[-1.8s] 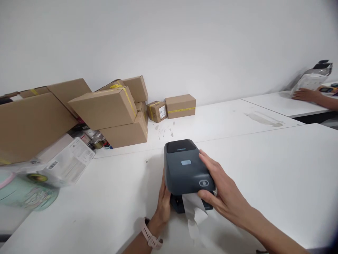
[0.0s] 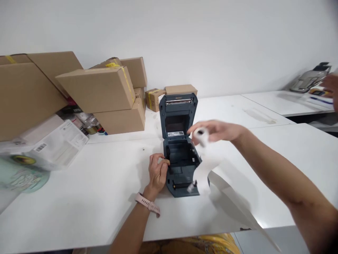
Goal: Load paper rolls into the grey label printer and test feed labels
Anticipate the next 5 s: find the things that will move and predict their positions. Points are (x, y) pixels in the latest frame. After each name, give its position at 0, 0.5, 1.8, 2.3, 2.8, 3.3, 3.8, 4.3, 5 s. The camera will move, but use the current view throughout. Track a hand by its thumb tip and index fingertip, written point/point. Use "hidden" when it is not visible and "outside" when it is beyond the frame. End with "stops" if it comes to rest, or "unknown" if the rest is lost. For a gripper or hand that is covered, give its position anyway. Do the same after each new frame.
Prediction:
grey label printer: (180, 146) (179, 144) (179, 144) (179, 144) (179, 144) (179, 144) (179, 144) (179, 139) (182, 158)
small white paper roll: (201, 135) (212, 133) hidden (203, 137) stops
large white label roll: (211, 164) (211, 164) (199, 145) (181, 156) (181, 155) (181, 155) (181, 155) (181, 155) hidden
left hand: (163, 163)/(170, 165) (162, 163)/(169, 166) (162, 163)/(170, 165) (162, 164)/(171, 166) (162, 163)/(171, 166) (163, 164)/(170, 166) (168, 167)/(172, 162) (195, 214)/(200, 197) (171, 172)/(165, 155)
right hand: (210, 141)/(191, 132) (208, 132)/(211, 130) (198, 152)/(191, 139) (176, 167)/(175, 151) (184, 187)/(170, 171) (177, 200)/(169, 175) (179, 208)/(171, 185) (201, 78)/(182, 89) (204, 175)/(193, 170)

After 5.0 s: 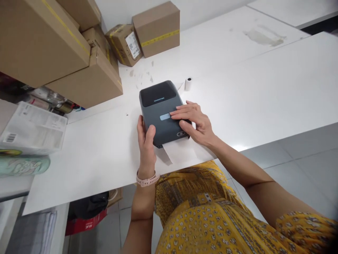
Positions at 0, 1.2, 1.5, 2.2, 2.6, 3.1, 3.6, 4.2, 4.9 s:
grey label printer: (163, 113) (162, 111) (163, 111) (159, 113) (162, 115) (163, 115) (162, 115) (152, 98) (151, 94)
left hand: (150, 129)/(140, 114) (175, 151)/(177, 162) (173, 156)/(173, 172) (142, 119)/(142, 112) (145, 123)/(144, 108) (146, 128)/(146, 111) (143, 127)/(146, 112) (151, 123)/(146, 109) (149, 117)/(146, 110)
right hand: (180, 123)/(169, 121) (184, 129)/(171, 127) (181, 128)/(168, 125) (177, 131)/(166, 121) (183, 131)/(183, 107) unknown

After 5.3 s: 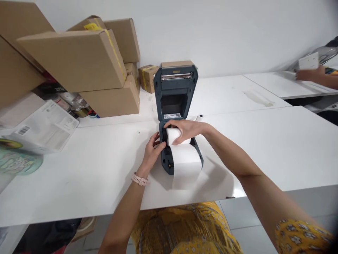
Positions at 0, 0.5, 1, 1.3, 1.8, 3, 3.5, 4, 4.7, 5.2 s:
small white paper roll: (199, 119) (199, 119) (199, 119) (209, 104) (178, 140) (176, 143) (176, 144) (177, 142) stops
large white label roll: (177, 136) (213, 128) (205, 129) stops
left hand: (166, 141)/(159, 131) (165, 140)/(158, 131) (165, 140)/(158, 131) (165, 140)/(158, 131) (165, 141)/(159, 131) (167, 141)/(162, 131) (176, 157)/(179, 150) (180, 166)/(185, 162) (183, 165)/(189, 155) (181, 163)/(189, 157)
right hand: (173, 144)/(164, 128) (210, 133)/(210, 112) (204, 120)/(202, 113) (213, 99)/(205, 102) (175, 146)/(171, 140) (176, 162)/(166, 135) (174, 161)/(168, 132) (189, 168)/(173, 137) (192, 165)/(179, 143) (191, 146)/(186, 148)

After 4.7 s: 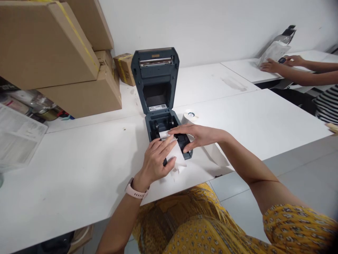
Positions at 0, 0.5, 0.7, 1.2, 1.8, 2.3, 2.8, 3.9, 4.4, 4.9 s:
grey label printer: (161, 116) (161, 116) (161, 116) (161, 116) (161, 116) (161, 116) (167, 133) (172, 133) (170, 132) (167, 133)
left hand: (174, 156)/(178, 144) (172, 154)/(179, 146) (171, 154)/(178, 146) (170, 154)/(177, 147) (174, 158)/(180, 146) (177, 168)/(182, 159) (173, 187)/(181, 177) (182, 162)/(190, 173) (154, 158)/(164, 171) (144, 133)/(144, 128)
right hand: (183, 153)/(167, 134) (180, 136)/(175, 139) (178, 134)/(177, 138) (177, 129)/(179, 135) (176, 133)/(175, 135) (172, 20)/(158, 43) (186, 151)/(174, 139) (190, 152)/(176, 144) (177, 153)/(172, 143) (177, 147)/(172, 143)

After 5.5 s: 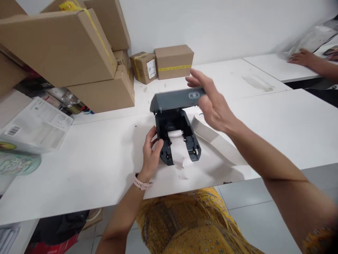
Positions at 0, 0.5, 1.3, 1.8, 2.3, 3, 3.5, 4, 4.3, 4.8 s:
grey label printer: (175, 127) (173, 117) stops
small white paper roll: (175, 133) (175, 133) (175, 133) (194, 108) (215, 90) (200, 106) stops
large white label roll: (200, 121) (200, 121) (200, 121) (200, 121) (200, 121) (203, 118) (196, 115) (174, 129) stops
left hand: (162, 139)/(156, 127) (165, 140)/(162, 130) (161, 139)/(168, 137) (157, 136)/(163, 139) (156, 135)/(163, 138) (156, 135)/(164, 138) (155, 136)/(163, 139) stops
right hand: (201, 100)/(187, 71) (183, 28)/(175, 44) (174, 132)/(170, 134) (202, 117)/(182, 107) (210, 88)/(213, 83) (204, 126)/(198, 114) (194, 126)/(184, 116) (174, 142)/(166, 127) (170, 139)/(165, 125) (179, 156)/(166, 140)

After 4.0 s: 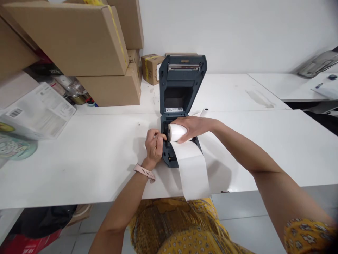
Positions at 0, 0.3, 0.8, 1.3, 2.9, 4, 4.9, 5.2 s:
grey label printer: (178, 117) (178, 117) (178, 117) (178, 117) (180, 124) (178, 133) (181, 138) (179, 135)
left hand: (159, 136)/(166, 140) (159, 136)/(166, 140) (159, 136)/(166, 140) (159, 136)/(166, 140) (177, 162)/(165, 144) (171, 147)/(162, 135) (175, 170)/(171, 182) (155, 124)/(157, 131)
right hand: (178, 144)/(170, 128) (173, 141)/(169, 127) (181, 159)/(170, 142) (178, 174)/(171, 149) (228, 40)/(193, 61) (198, 160)/(182, 151) (199, 153)/(186, 147) (183, 149)/(183, 149)

